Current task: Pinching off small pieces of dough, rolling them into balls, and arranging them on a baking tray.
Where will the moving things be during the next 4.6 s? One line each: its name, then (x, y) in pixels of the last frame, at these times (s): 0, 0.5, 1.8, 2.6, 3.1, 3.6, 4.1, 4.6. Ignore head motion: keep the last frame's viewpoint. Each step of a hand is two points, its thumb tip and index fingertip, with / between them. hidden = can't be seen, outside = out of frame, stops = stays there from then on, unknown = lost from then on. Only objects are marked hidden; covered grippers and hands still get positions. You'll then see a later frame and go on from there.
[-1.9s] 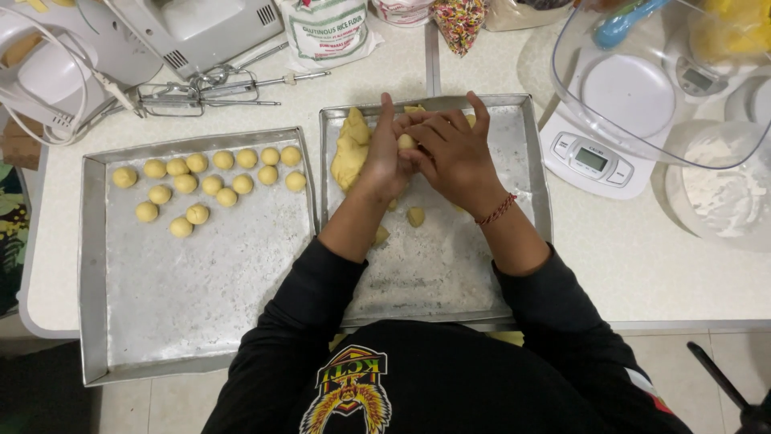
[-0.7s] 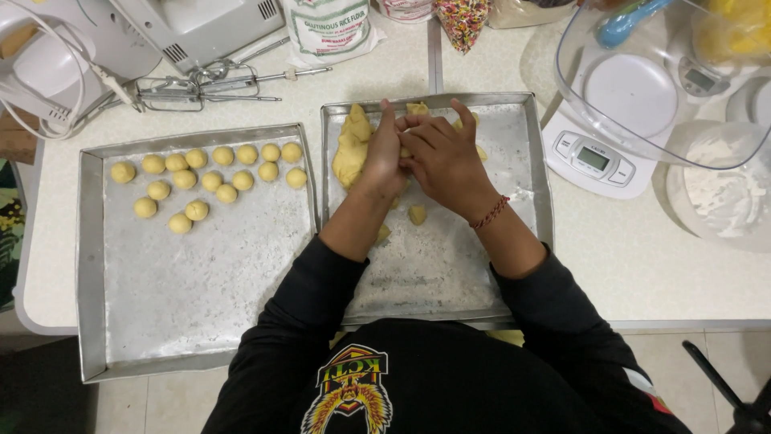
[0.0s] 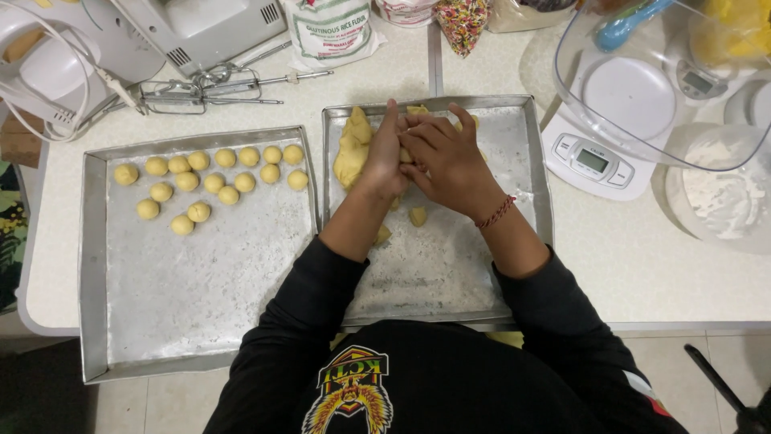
small yellow dough ball: (407, 153) (413, 144) hidden (410, 138) (412, 136) (414, 135) stops
left hand: (389, 101)/(430, 119) (393, 98)/(437, 118) (378, 97)/(420, 110) (381, 96)/(426, 108) (389, 103)/(423, 117) (403, 102)/(427, 125) (393, 96)/(429, 122) (405, 107)/(430, 122)
right hand: (395, 167)/(399, 138) (402, 152)/(414, 130) (396, 159)/(391, 123) (405, 143)/(407, 122) (404, 152)/(402, 131) (413, 142)/(410, 120) (416, 132)/(414, 113) (413, 135)/(412, 116)

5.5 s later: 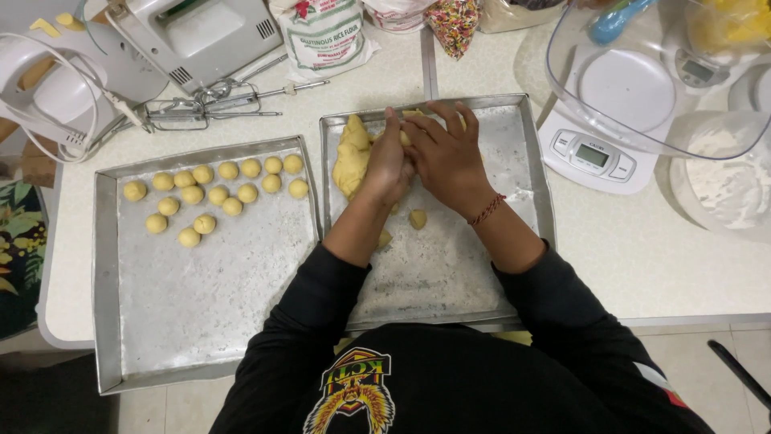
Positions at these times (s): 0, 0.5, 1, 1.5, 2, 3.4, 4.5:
left hand: (391, 106)/(416, 127) (388, 96)/(413, 123) (383, 102)/(418, 126) (395, 102)/(422, 130) (402, 104)/(423, 126) (415, 113)/(421, 129) (419, 121)/(424, 117)
right hand: (403, 143)/(405, 126) (400, 144)/(402, 115) (405, 142)/(404, 118) (405, 141)/(412, 122) (404, 141)/(412, 117) (412, 143)/(409, 117) (402, 158)/(400, 122)

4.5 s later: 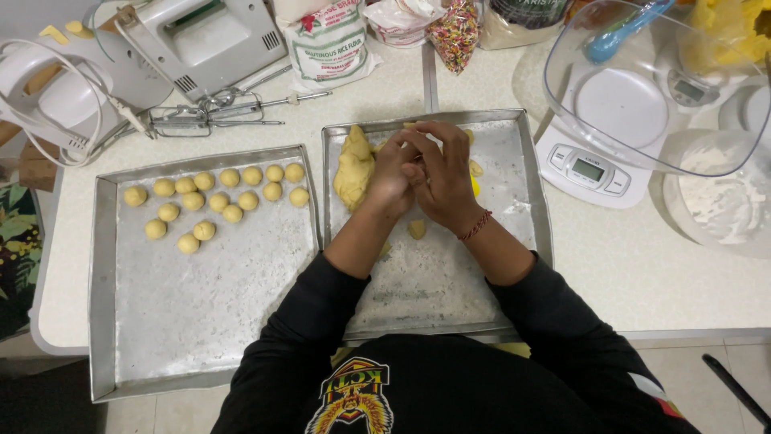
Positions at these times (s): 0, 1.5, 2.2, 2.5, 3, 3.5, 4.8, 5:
left hand: (419, 133)/(424, 129) (386, 120)/(409, 144) (381, 105)/(437, 118) (396, 115)/(439, 133) (371, 116)/(420, 124) (383, 118)/(407, 138) (388, 123)/(425, 135) (389, 124)/(406, 148)
right hand: (402, 169)/(401, 134) (394, 175)/(396, 136) (406, 155)/(404, 126) (430, 142)/(432, 146) (388, 184)/(384, 138) (401, 177)/(395, 152) (396, 172)/(397, 148) (406, 171)/(405, 152)

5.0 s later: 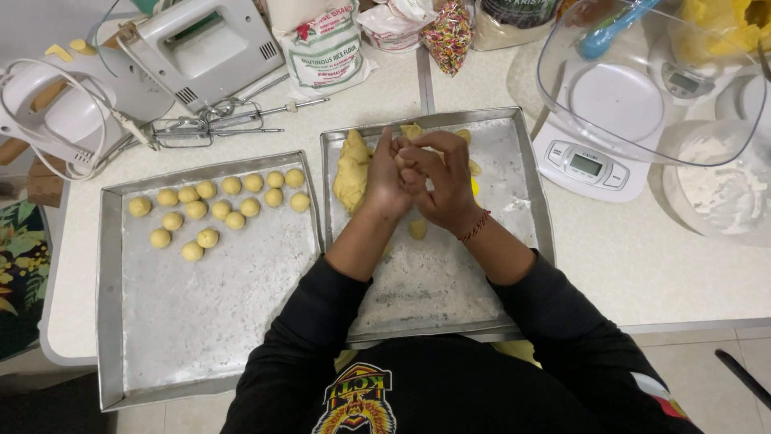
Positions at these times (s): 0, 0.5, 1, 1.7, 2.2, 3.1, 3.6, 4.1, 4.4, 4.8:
small yellow dough ball: hidden hidden hidden hidden hidden (402, 173) hidden hidden hidden (407, 157)
left hand: (387, 127)/(404, 150) (383, 98)/(426, 123) (394, 111)/(435, 134) (388, 118)/(410, 143) (379, 128)/(427, 136) (368, 133)/(406, 132) (372, 116)/(436, 111) (382, 124)/(431, 130) (379, 115)/(430, 122) (379, 122)/(407, 143)
right hand: (403, 172)/(402, 153) (396, 164)/(395, 139) (413, 150)/(416, 140) (391, 176)/(392, 153) (417, 154)/(418, 157) (416, 178)/(404, 155) (395, 170)/(396, 136) (428, 147)/(431, 171) (389, 184)/(387, 138) (400, 169)/(405, 135)

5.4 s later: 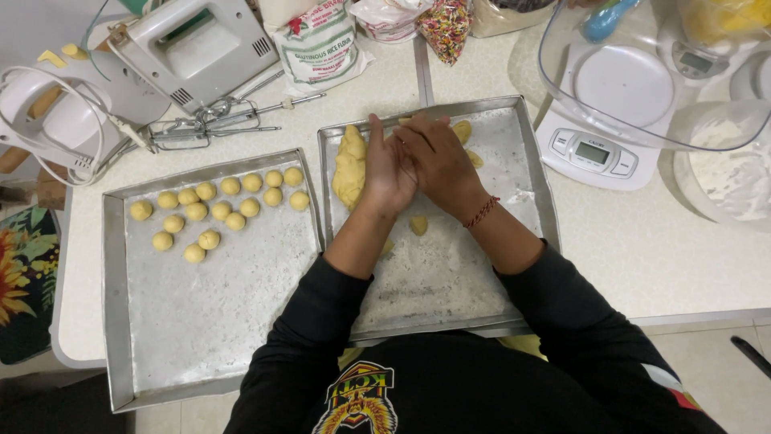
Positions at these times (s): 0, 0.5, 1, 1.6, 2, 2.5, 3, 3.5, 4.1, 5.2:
left hand: (373, 109)/(430, 113) (396, 112)/(432, 128) (371, 124)/(410, 135) (383, 118)/(414, 132) (376, 120)/(410, 130) (377, 118)/(414, 137) (362, 113)/(420, 116) (391, 122)/(439, 132) (396, 134)/(441, 138) (398, 128)/(431, 136)
right hand: (402, 145)/(396, 128) (401, 151)/(416, 148) (386, 170)/(387, 154) (396, 159)/(393, 142) (397, 153)/(399, 138) (387, 162)/(393, 151) (394, 160)/(397, 148) (405, 157)/(407, 149) (398, 166)/(400, 168) (400, 161)/(397, 141)

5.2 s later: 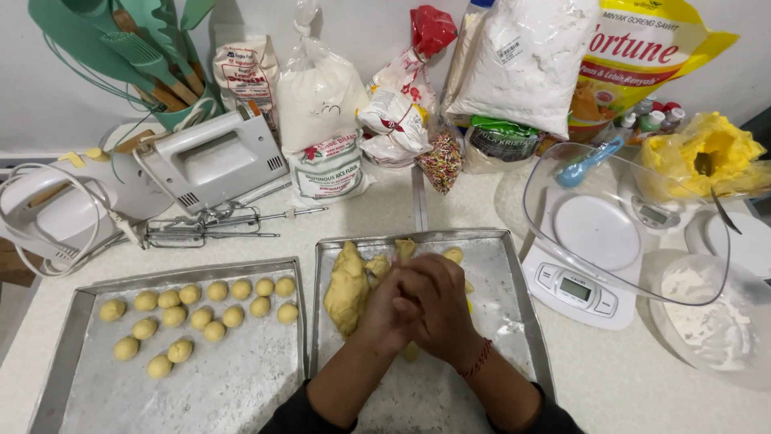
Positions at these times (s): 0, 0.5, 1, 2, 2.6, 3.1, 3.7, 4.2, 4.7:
left hand: (396, 257)/(426, 266) (390, 253)/(433, 272) (416, 263)/(422, 270) (399, 249)/(417, 259) (400, 243)/(438, 244) (410, 249)/(446, 247) (380, 280)/(392, 239) (372, 236)/(424, 227) (385, 295)/(402, 245)
right hand: (399, 300)/(396, 277) (451, 269)/(439, 291) (417, 280)/(410, 276) (395, 281)/(389, 266) (407, 284)/(400, 237) (408, 327)/(395, 257) (382, 345)/(365, 269) (414, 277)/(408, 231) (392, 317)/(376, 266)

